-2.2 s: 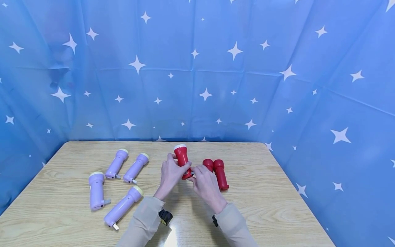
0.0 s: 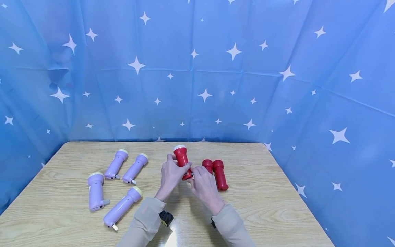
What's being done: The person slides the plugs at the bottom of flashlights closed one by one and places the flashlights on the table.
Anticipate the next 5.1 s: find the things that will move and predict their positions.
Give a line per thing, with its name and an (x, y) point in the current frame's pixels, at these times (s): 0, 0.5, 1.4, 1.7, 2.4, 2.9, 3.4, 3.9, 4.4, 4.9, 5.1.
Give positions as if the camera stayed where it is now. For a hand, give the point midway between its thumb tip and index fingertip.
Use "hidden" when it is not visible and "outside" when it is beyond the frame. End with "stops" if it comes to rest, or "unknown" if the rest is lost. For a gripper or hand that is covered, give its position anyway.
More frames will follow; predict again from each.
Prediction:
red flashlight with white rim: (183, 163) (184, 162) (183, 164) (185, 163) (190, 172) (195, 176) stops
left hand: (188, 162) (188, 161) (188, 162) (189, 161) (196, 171) (201, 176) (204, 175) (201, 176) (191, 180) (159, 179) (146, 183)
right hand: (194, 175) (194, 175) (193, 176) (194, 175) (212, 173) (213, 174) (213, 176) (212, 175) (208, 176) stops

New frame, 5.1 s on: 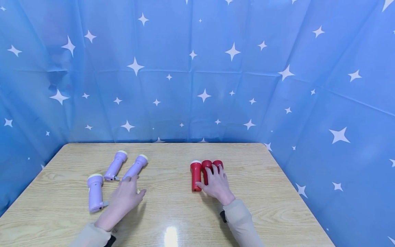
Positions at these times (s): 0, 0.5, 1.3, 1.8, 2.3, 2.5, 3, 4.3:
purple flashlight with yellow rim: (121, 209) (122, 209) (123, 208) (130, 205) (142, 197) (147, 192) (161, 183) (172, 173)
left hand: (145, 184) (134, 201) (131, 209) (137, 207) (148, 198) (154, 193) (167, 184) (177, 172)
right hand: (207, 177) (207, 177) (207, 177) (207, 177) (207, 177) (207, 177) (206, 177) (188, 181)

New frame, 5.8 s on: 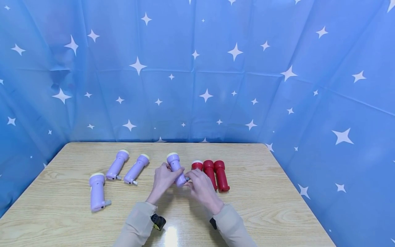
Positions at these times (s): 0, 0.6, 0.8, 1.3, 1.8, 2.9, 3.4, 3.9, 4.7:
purple flashlight with yellow rim: (177, 170) (177, 169) (177, 169) (177, 169) (178, 169) (178, 170) (178, 171) (179, 172) (184, 177)
left hand: (182, 170) (182, 170) (182, 170) (182, 170) (183, 170) (183, 170) (183, 171) (185, 172) (191, 177)
right hand: (189, 181) (189, 181) (189, 181) (189, 181) (189, 182) (187, 183) (187, 184) (193, 182) (202, 180)

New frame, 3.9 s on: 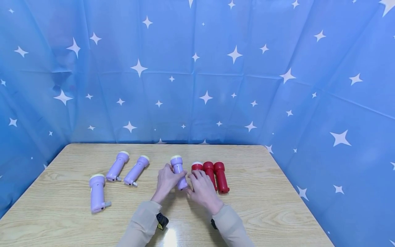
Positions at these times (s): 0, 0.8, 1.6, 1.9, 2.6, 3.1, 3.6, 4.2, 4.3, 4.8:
purple flashlight with yellow rim: (179, 173) (184, 178) stops
purple flashlight with yellow rim: (136, 170) (136, 170) (136, 170) (136, 170) (136, 170) (137, 170) (137, 170) (141, 172) (143, 171) (150, 168)
left hand: (185, 173) (191, 178) (193, 176) (192, 175) (161, 160) (143, 167) (142, 171) (147, 175) (148, 174) (154, 168)
right hand: (192, 183) (202, 181) (202, 182) (202, 182) (202, 182) (203, 182) (202, 181) (198, 179) (197, 179) (193, 180)

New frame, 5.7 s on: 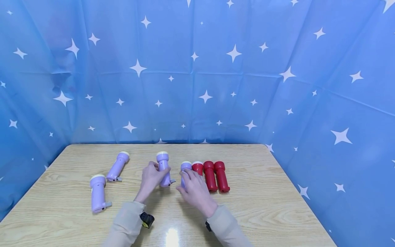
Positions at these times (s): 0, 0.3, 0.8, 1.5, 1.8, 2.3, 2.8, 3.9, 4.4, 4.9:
purple flashlight with yellow rim: (164, 169) (167, 169) (168, 169) (169, 170) (171, 170) (171, 169) (172, 169) stops
left hand: (168, 168) (171, 169) (172, 169) (174, 169) (175, 169) (176, 169) (177, 168) stops

